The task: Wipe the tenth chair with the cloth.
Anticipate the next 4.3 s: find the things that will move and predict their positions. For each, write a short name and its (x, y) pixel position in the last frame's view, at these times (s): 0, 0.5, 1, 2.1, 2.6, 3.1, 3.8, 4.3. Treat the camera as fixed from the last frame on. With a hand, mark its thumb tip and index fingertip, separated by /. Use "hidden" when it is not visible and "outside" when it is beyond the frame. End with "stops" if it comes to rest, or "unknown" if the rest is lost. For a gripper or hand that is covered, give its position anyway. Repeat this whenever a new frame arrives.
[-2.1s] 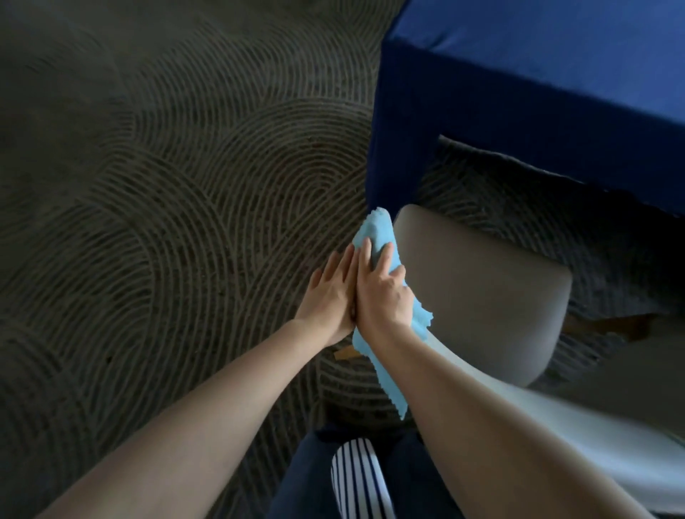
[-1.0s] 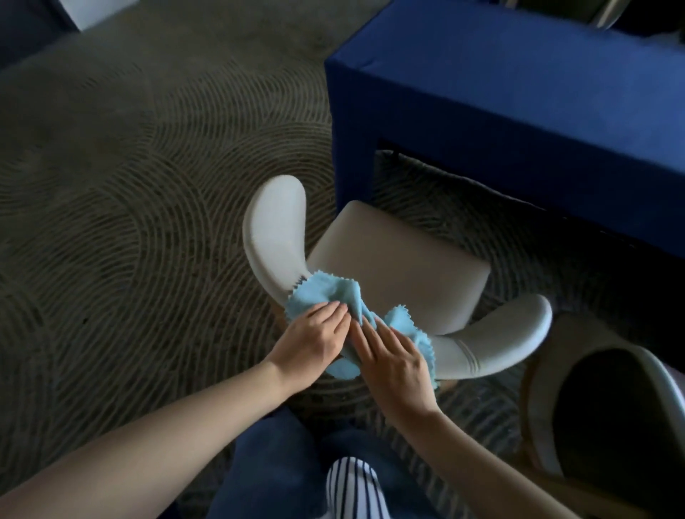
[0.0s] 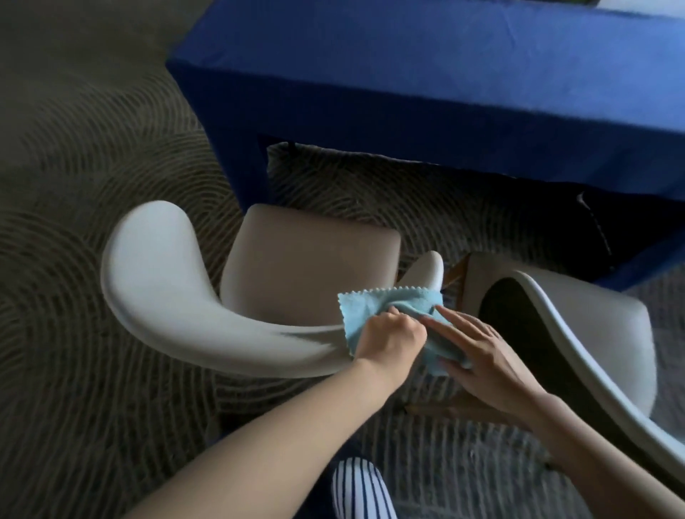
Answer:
light blue cleaning cloth: (398, 310) (412, 332) (412, 308) (409, 262) (409, 265) (404, 283) (307, 333) (203, 341)
left hand: (376, 381)/(383, 360) (380, 334)/(390, 320) (392, 349)/(388, 302) (430, 325)/(407, 309) (427, 295)/(408, 272) (403, 319)/(393, 297) (261, 370)/(280, 354) (173, 348)/(201, 322)
right hand: (438, 359)/(425, 314) (423, 343)/(424, 337) (402, 314)/(444, 299) (419, 259)/(427, 243) (416, 262)/(428, 246) (411, 284)/(444, 265) (311, 332)/(353, 309) (166, 366)/(224, 332)

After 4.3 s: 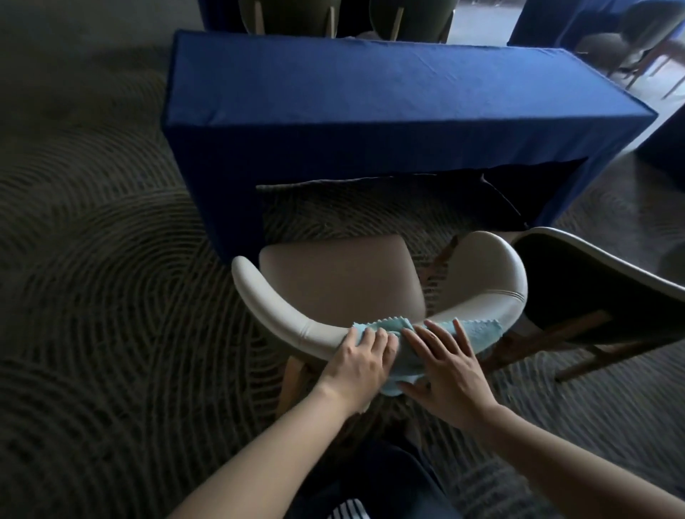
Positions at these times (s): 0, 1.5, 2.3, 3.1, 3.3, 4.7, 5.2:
light blue cleaning cloth: (405, 345) (234, 278) (258, 333) (352, 347) (381, 347) (511, 295) (491, 264)
left hand: (384, 360)/(387, 333) (206, 292)/(206, 258) (245, 341)/(236, 291) (346, 376)/(336, 323) (372, 366)/(361, 312) (513, 302)/(485, 275) (492, 276)/(469, 259)
right hand: (392, 376)/(407, 334) (246, 293)/(254, 270) (263, 319)/(247, 265) (382, 393)/(346, 334) (402, 386)/(371, 336) (510, 308)/(489, 288) (503, 283)/(482, 264)

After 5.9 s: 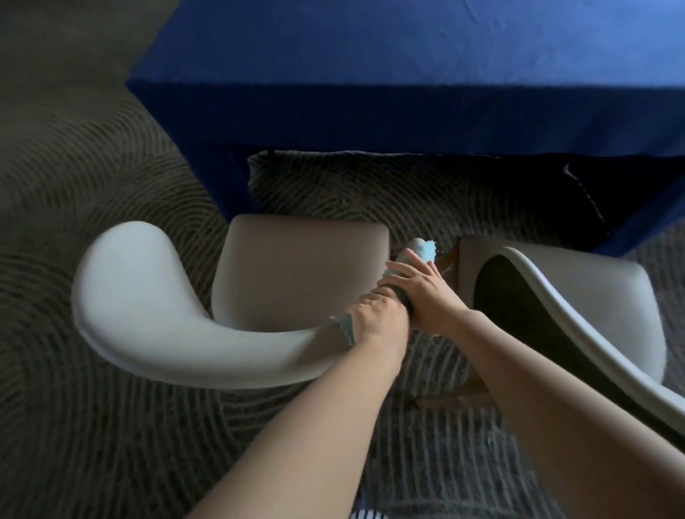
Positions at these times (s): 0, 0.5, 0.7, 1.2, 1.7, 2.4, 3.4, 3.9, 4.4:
light blue cleaning cloth: (394, 289) (380, 309) (341, 337) (223, 386) (139, 344) (104, 302) (117, 236) (121, 231) (126, 241)
left hand: (384, 304)/(369, 287) (341, 335)/(340, 312) (312, 352)/(317, 321) (207, 365)/(231, 335) (111, 340)/(140, 320) (90, 283)/(121, 275) (115, 210)/(143, 208) (104, 231)/(134, 201) (102, 251)/(137, 222)
right hand: (393, 310)/(375, 281) (346, 339)/(339, 311) (318, 361)/(317, 326) (225, 383)/(230, 330) (137, 377)/(150, 342) (93, 319)/(110, 298) (114, 227)/(131, 220) (115, 241)/(140, 209) (119, 248)/(141, 228)

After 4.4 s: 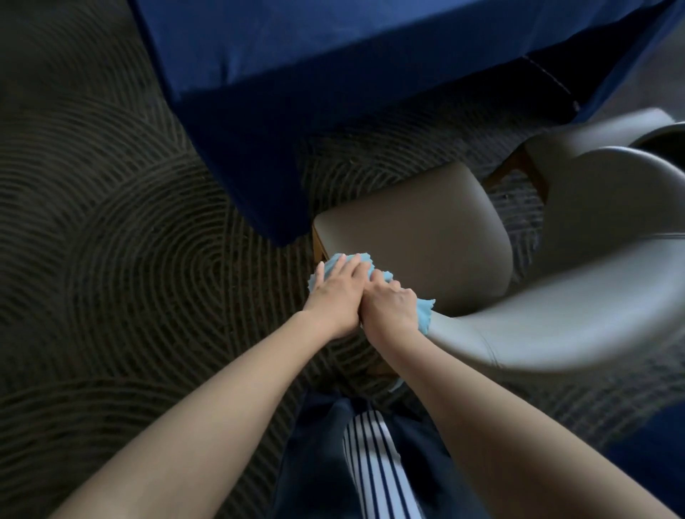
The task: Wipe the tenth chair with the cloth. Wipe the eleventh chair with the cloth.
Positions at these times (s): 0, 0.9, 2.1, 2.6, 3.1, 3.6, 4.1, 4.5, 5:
light blue cleaning cloth: (369, 280) (496, 342) (628, 302) (647, 249) (631, 204) (612, 186) outside outside outside
left hand: (355, 304)/(366, 255) (529, 386)/(503, 320) (655, 320)/(627, 285) outside/(649, 236) (632, 156)/(603, 141) (639, 158)/(616, 124) outside outside outside
right hand: (367, 291)/(366, 261) (511, 368)/(492, 329) (679, 294)/(642, 278) (680, 230)/(656, 211) (633, 166)/(605, 150) (633, 149)/(610, 151) outside outside outside

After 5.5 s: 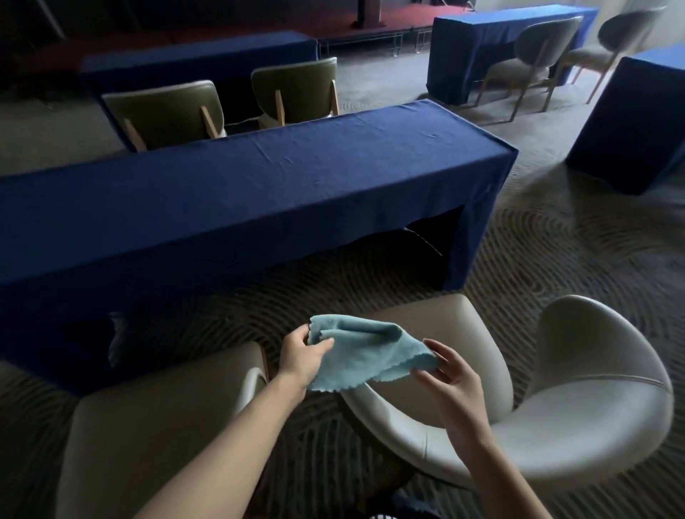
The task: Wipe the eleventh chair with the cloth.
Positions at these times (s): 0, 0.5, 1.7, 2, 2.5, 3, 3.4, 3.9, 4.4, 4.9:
light blue cleaning cloth: (364, 348) (374, 356) (373, 408) (369, 393) (359, 379) (366, 393) (441, 445) (568, 424) (583, 395) (590, 348)
left hand: (333, 340)/(330, 332) (369, 374)/(372, 364) (352, 417)/(376, 363) (355, 398)/(371, 370) (349, 386)/(358, 371) (345, 391)/(359, 364) (411, 450)/(423, 407) (565, 465)/(552, 414) (609, 427)/(595, 390) (639, 371)/(599, 337)
right hand: (411, 372)/(420, 343) (416, 358)/(400, 338) (360, 430)/(370, 381) (361, 409)/(366, 380) (344, 383)/(351, 369) (360, 414)/(362, 376) (443, 478)/(431, 425) (613, 473)/(580, 428) (634, 458)/(607, 405) (626, 375)/(609, 342)

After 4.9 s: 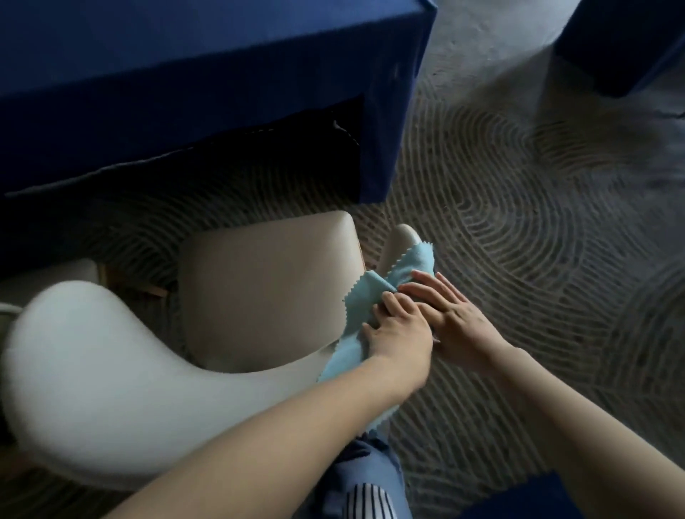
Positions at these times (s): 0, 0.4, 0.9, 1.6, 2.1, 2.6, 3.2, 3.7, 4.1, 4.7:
light blue cleaning cloth: (375, 300) (378, 284) (381, 270) (389, 279) (373, 327) (347, 364) (268, 406) (186, 441) (155, 422) (53, 363)
left hand: (411, 332)/(388, 286) (408, 289)/(384, 258) (410, 264)/(388, 242) (414, 288)/(390, 245) (394, 354)/(382, 296) (348, 386)/(346, 342) (260, 440)/(263, 416) (161, 453)/(178, 420) (98, 456)/(130, 420) outside/(56, 342)
right hand: (412, 330)/(396, 293) (410, 291)/(395, 259) (403, 273)/(391, 238) (410, 298)/(398, 241) (398, 371)/(394, 295) (354, 421)/(363, 349) (294, 478)/(288, 422) (188, 505)/(206, 441) (191, 473)/(169, 417) (41, 422)/(58, 358)

